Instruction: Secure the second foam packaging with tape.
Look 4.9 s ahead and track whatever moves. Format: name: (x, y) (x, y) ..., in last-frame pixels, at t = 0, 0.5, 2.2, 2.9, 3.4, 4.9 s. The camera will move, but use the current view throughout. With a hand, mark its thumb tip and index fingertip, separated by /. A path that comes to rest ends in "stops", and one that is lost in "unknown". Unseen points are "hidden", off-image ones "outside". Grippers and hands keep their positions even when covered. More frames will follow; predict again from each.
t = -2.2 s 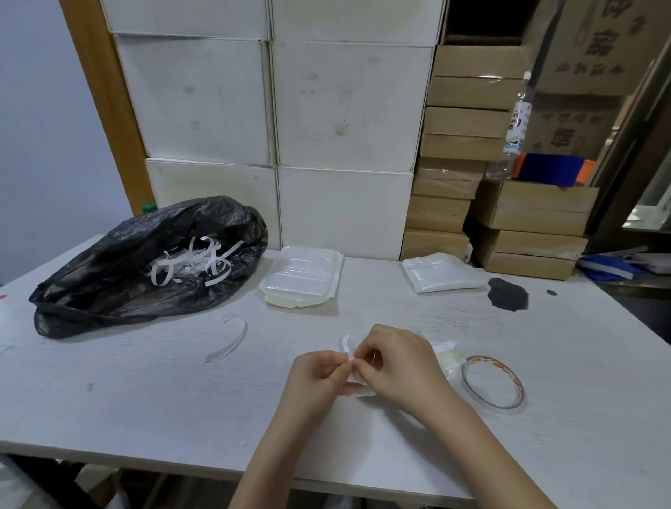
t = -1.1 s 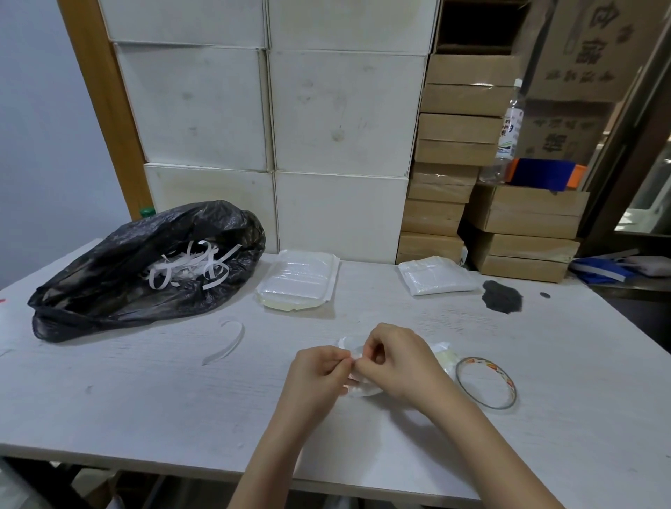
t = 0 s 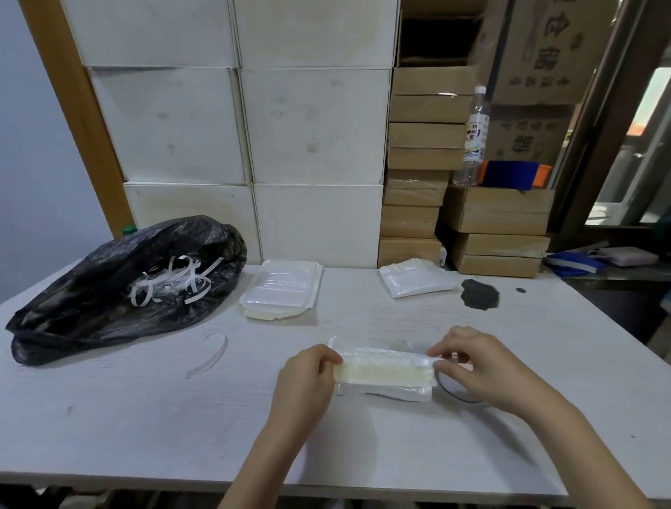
white foam packaging pouch: (385, 373) (385, 366) (385, 362) (374, 371) (375, 365) (370, 376)
white tape backing strip: (445, 359) (466, 334) (208, 368) stops
left hand: (319, 359)/(344, 362) (357, 366)/(346, 357) (357, 352)/(345, 340) (357, 367)/(346, 349) (341, 336)/(325, 329) (356, 352)/(353, 324)
right hand: (433, 360)/(424, 357) (473, 334)/(472, 317) (283, 477)/(280, 466) (400, 349)/(409, 347) (409, 339)/(419, 350) (385, 356)/(394, 321)

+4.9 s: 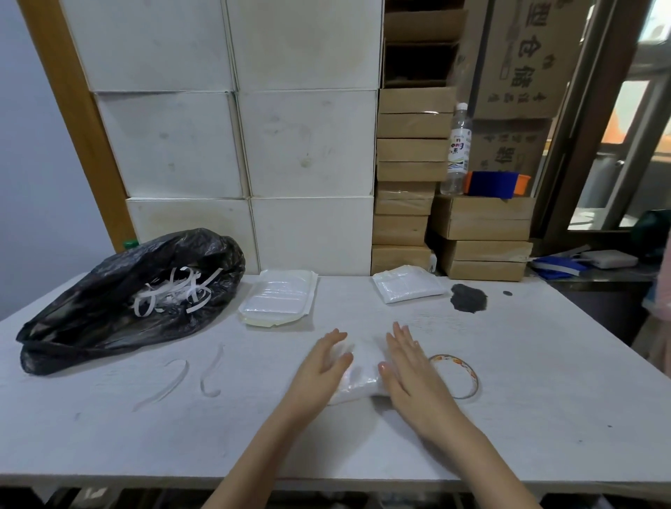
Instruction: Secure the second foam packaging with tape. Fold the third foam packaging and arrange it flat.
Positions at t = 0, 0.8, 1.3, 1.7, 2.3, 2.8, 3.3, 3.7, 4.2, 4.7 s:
white foam packaging pouch: (364, 376) (352, 310) (344, 277) (347, 283) stops
white foam packaging pouch: (279, 297) (279, 297) (279, 297) (280, 296) (283, 341) (358, 427) (362, 434) (362, 396) (360, 375) (358, 380)
left hand: (350, 354)/(347, 327) (349, 322)/(350, 302) (340, 286)/(339, 282) (267, 284)/(277, 279) (263, 336)/(268, 339) (309, 413)/(348, 395) (325, 469)/(340, 419) (326, 413)/(318, 432) (328, 357)/(315, 377) (331, 363)/(317, 374)
right hand: (376, 355)/(385, 324) (356, 325)/(354, 297) (350, 290)/(349, 281) (304, 280)/(297, 268) (303, 342)/(289, 342) (409, 437)/(371, 431) (403, 479)/(392, 435) (393, 390)/(422, 419) (387, 364)/(398, 370) (356, 381)/(366, 372)

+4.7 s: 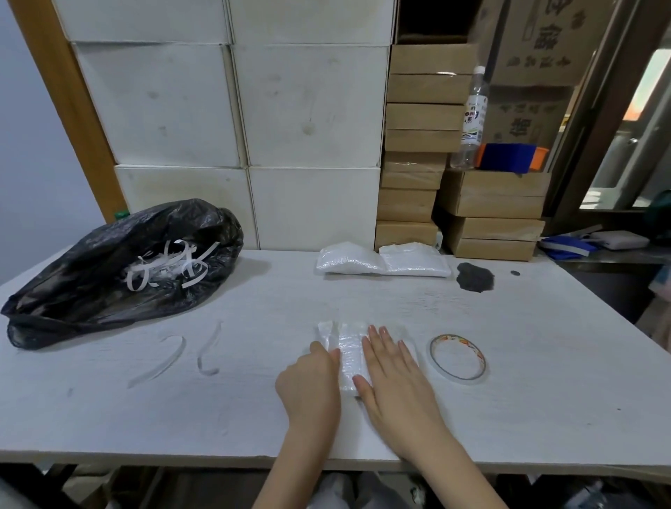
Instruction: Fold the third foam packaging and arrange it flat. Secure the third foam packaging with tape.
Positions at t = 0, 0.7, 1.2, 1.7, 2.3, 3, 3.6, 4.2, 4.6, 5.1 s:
white foam packaging pouch: (363, 359) (363, 367) (366, 369) (370, 362) (370, 367) (366, 377) (366, 376) (366, 377) (375, 377) (371, 379)
thin roll of double-sided tape: (457, 357) (457, 357) (457, 357) (457, 357) (457, 357) (457, 357) (457, 357) (457, 357) (456, 354) (425, 320)
left hand: (334, 341)/(319, 352) (382, 395)/(362, 334) (379, 393)/(362, 336) (367, 356)/(371, 327) (353, 387)/(339, 351) (348, 401)/(347, 383) (346, 409)/(353, 385) (341, 378)/(359, 370) (339, 404)/(360, 379) (339, 392)/(376, 381)
right hand: (361, 361)/(369, 351) (364, 377)/(374, 329) (357, 402)/(366, 349) (382, 353)/(377, 310) (393, 363)/(391, 338) (395, 426)/(389, 385) (351, 406)/(365, 385) (381, 386)/(387, 336) (451, 371)/(448, 362) (434, 348)/(430, 347)

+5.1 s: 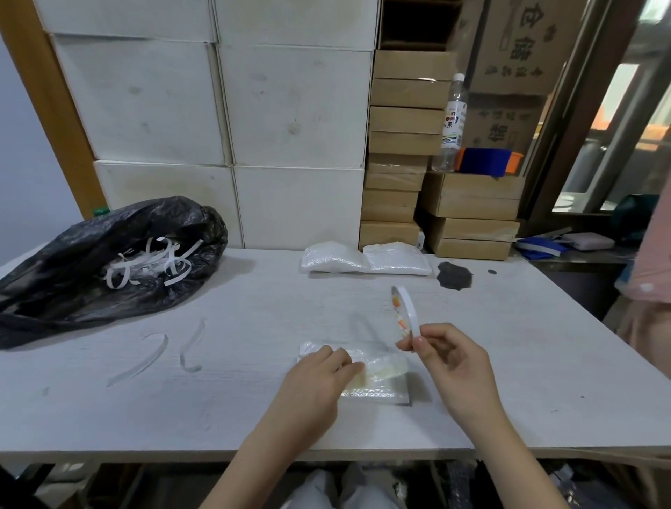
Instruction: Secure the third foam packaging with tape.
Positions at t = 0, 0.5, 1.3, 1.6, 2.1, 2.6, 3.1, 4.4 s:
white foam packaging pouch: (353, 373) (341, 376) (341, 376) (341, 376) (348, 385) (352, 382) (340, 377) (337, 371)
thin roll of double-sided tape: (405, 315) (358, 339) (344, 338) hidden hidden hidden hidden (379, 345)
left hand: (322, 385)/(358, 375) (347, 362)/(342, 319) (318, 358)/(316, 361) (326, 369)/(322, 372) (329, 358)/(328, 365) (322, 353)/(328, 359) (307, 358)/(307, 361) (289, 371)/(290, 364)
right hand: (412, 341)/(409, 340) (351, 366)/(349, 366) (358, 367)/(336, 351) (352, 376)/(372, 375) (342, 357)/(352, 365) (343, 377)/(354, 367) (332, 365)/(341, 363) (330, 357)/(337, 349)

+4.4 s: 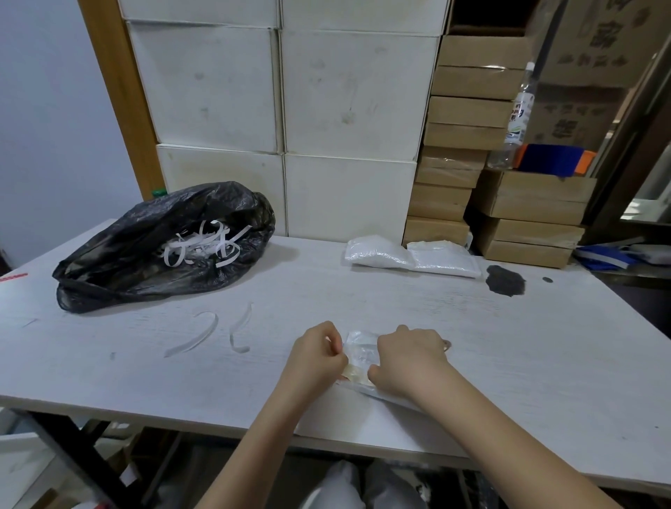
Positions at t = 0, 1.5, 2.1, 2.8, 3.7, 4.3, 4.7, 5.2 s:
white foam packaging pouch: (388, 368) (393, 373) (393, 372) (394, 369) (394, 371) (401, 368) stops
thin roll of double-sided tape: (430, 346) hidden hidden hidden (492, 383) (500, 371) (501, 371) (502, 382)
left hand: (335, 362)/(338, 355) (399, 412)/(406, 375) (401, 416)/(403, 384) (440, 414)/(429, 388) (436, 407)/(417, 398) (382, 393)/(433, 347) (384, 375)/(430, 329) (397, 382)/(405, 385)
right hand: (377, 352)/(383, 345) (412, 353)/(445, 355) (449, 363)/(473, 363) (445, 362)/(447, 364) (452, 395)/(449, 407) (475, 368)/(483, 324) (483, 372)/(494, 382) (427, 360)/(427, 362)

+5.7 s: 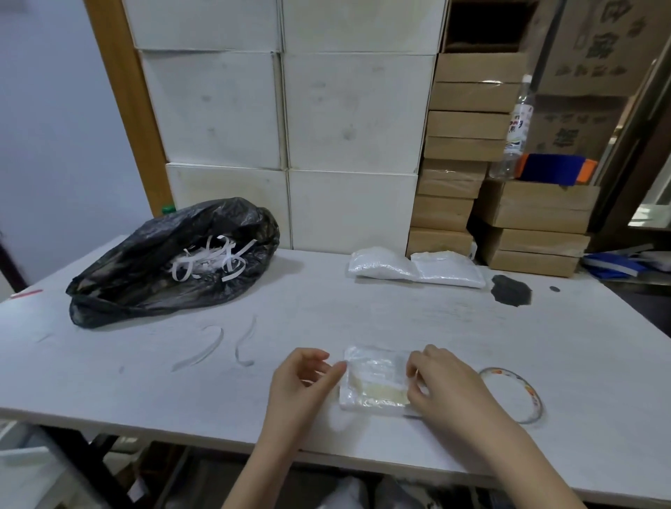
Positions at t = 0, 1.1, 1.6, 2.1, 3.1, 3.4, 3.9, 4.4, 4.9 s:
white tape backing strip: hidden hidden (352, 375) (441, 357) (470, 386) (500, 368) (326, 303) (313, 334) (324, 331)
left hand: (343, 365)/(331, 357) (343, 388)/(332, 387) (351, 383)/(338, 385) (348, 386)/(360, 381) (352, 385)/(362, 387) (351, 386)/(362, 387) (348, 388)/(368, 386) (349, 388)/(371, 387) (350, 379)/(364, 354)
right hand: (411, 368)/(405, 363) (351, 368)/(354, 370) (358, 377)/(360, 383) (467, 335)/(470, 348) (462, 387)/(457, 391) (492, 363)/(490, 364) (329, 288)/(320, 290) (300, 329)/(308, 322) (385, 302)/(375, 308)

